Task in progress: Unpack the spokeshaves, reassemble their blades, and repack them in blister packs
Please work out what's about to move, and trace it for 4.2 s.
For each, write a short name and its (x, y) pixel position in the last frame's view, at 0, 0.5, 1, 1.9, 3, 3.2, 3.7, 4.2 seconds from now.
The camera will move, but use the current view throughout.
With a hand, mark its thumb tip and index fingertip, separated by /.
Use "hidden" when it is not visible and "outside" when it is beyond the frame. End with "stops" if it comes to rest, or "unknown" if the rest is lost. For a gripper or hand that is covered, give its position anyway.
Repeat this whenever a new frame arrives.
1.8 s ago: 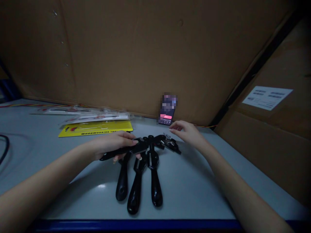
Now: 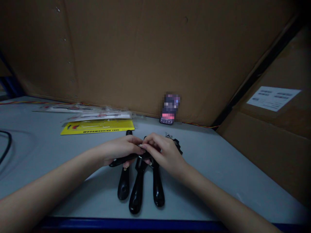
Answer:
small silver thumbscrew: (141, 145) (146, 144) (146, 144) (142, 145) (146, 146) (147, 145) (147, 144) (144, 144)
right hand: (144, 146)/(143, 147) (149, 149)/(145, 143) (150, 147)/(143, 144) (146, 147)/(142, 144) (149, 147)/(150, 146) (152, 143)/(154, 148) (153, 146)/(155, 147) (156, 149)/(142, 142)

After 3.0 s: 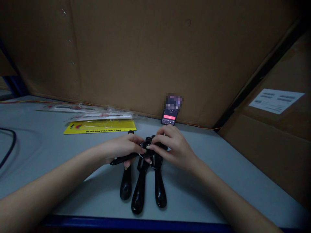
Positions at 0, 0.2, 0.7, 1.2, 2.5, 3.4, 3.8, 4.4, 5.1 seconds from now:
left hand: (149, 153)/(151, 155) (150, 153)/(152, 153) (148, 152)/(150, 153) (147, 151)/(150, 153) (146, 151)/(149, 152) (146, 149)/(151, 145) (147, 148)/(151, 146) (147, 149)/(151, 145) (146, 151)/(153, 152)
right hand: (151, 147)/(152, 146) (154, 144)/(156, 148) (155, 146)/(157, 147) (158, 149)/(144, 142) (159, 148)/(148, 145) (160, 146)/(148, 146) (159, 145)/(146, 141) (150, 147)/(150, 144) (152, 156)/(145, 139)

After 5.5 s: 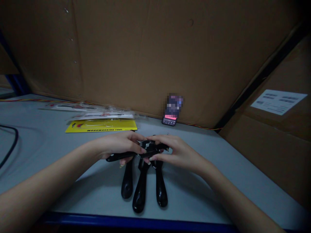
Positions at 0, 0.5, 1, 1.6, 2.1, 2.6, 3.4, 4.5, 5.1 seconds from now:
black spokeshave: (147, 150) (147, 149) (146, 149) (148, 148) (150, 143) (149, 146) (148, 144) (152, 150) (149, 144)
black cap iron: (148, 148) (147, 146) hidden hidden (150, 142) (149, 145) (148, 144) (152, 150) (150, 142)
small silver thumbscrew: (148, 144) (147, 144) hidden hidden (150, 138) (150, 143) (148, 142) (152, 150) (153, 140)
left hand: (148, 154)/(156, 149) (148, 154)/(152, 152) (149, 153)/(153, 154) (150, 154)/(155, 150) (149, 148)/(155, 138) (150, 150)/(154, 150) (148, 147)/(137, 155) (150, 151)/(139, 160) (126, 119)/(131, 115)
right hand: (153, 160)/(144, 141) (154, 152)/(147, 139) (148, 148)/(153, 146) (150, 144)/(154, 147) (158, 139)/(158, 138) (157, 140)/(163, 152) (153, 148)/(159, 150) (156, 153)/(169, 162) (156, 149)/(166, 154)

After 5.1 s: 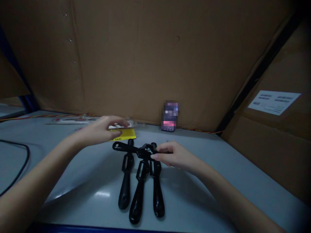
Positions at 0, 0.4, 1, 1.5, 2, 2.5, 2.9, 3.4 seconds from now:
black spokeshave: (145, 153) (149, 141) (154, 136) (152, 154) (150, 152) (149, 146) (149, 146) (142, 137)
black cap iron: (146, 151) (151, 140) (155, 134) (152, 152) hidden hidden hidden hidden
small silver thumbscrew: (149, 150) (153, 139) (158, 132) (152, 148) hidden hidden hidden hidden
clear plastic blister shell: (111, 124) (109, 122) (110, 118) (125, 118) (142, 158) (145, 154) (144, 156) (142, 139)
left hand: (123, 131)/(128, 127) (112, 127)/(116, 118) (114, 116)/(117, 113) (126, 124)/(131, 127) (134, 171)/(143, 156) (147, 157)/(150, 150) (150, 152)/(150, 154) (143, 138)/(147, 140)
right hand: (152, 158)/(162, 163) (156, 148)/(163, 153) (158, 142)/(167, 149) (164, 167)/(158, 157) (162, 158)/(168, 171) (159, 146)/(165, 143) (159, 145)/(161, 142) (174, 124)/(159, 126)

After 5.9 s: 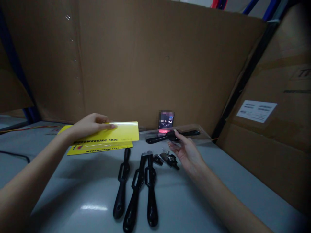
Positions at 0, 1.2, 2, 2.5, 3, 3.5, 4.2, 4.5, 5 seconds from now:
black spokeshave: (173, 135) (167, 139) (161, 143) (169, 135) hidden hidden hidden hidden (134, 136)
clear plastic blister shell: (175, 135) (171, 140) (165, 141) (174, 135) (168, 135) (155, 138) (139, 143) (139, 150) (134, 137)
yellow backing card: hidden (96, 146) (121, 157) (140, 143) (137, 140) (142, 141) (137, 143) (139, 149) (134, 139)
right hand: (174, 133)/(178, 134) (172, 134)/(177, 133) (157, 144)/(162, 139) (176, 134)/(173, 134) (175, 131)/(178, 130) (187, 126)/(173, 126) (166, 138)/(163, 136) (161, 159)/(156, 152) (168, 144)/(158, 136)

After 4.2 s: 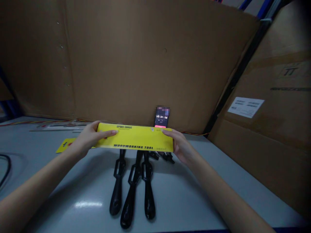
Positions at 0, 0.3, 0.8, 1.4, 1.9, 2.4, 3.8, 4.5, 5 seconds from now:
black spokeshave: hidden hidden (131, 131) (107, 128) (90, 130) (87, 132) (82, 136) stops
black spokeshave: (120, 168) (120, 168) (120, 168) (120, 168) (120, 168) (120, 168) (124, 146) stops
clear plastic blister shell: (136, 138) (136, 145) (131, 132) (108, 129) (93, 129) (90, 131) (83, 136) stops
yellow backing card: (134, 138) (136, 144) (131, 134) (109, 131) (94, 133) (91, 134) (83, 139) stops
left hand: (118, 132)/(110, 130) (121, 135)/(110, 131) (115, 142)/(115, 127) (93, 131)/(109, 119) (81, 136)/(89, 126) (100, 136)/(103, 128) (128, 135)/(126, 136) (127, 144)/(124, 135) (128, 144)/(124, 134)
right hand: (162, 133)/(159, 131) (158, 154)/(153, 147) (165, 139)/(155, 131) (153, 140)/(152, 127) (160, 135)/(158, 131) (153, 150)/(149, 149) (165, 149)/(168, 149) (153, 157)/(155, 149) (159, 158)/(160, 149)

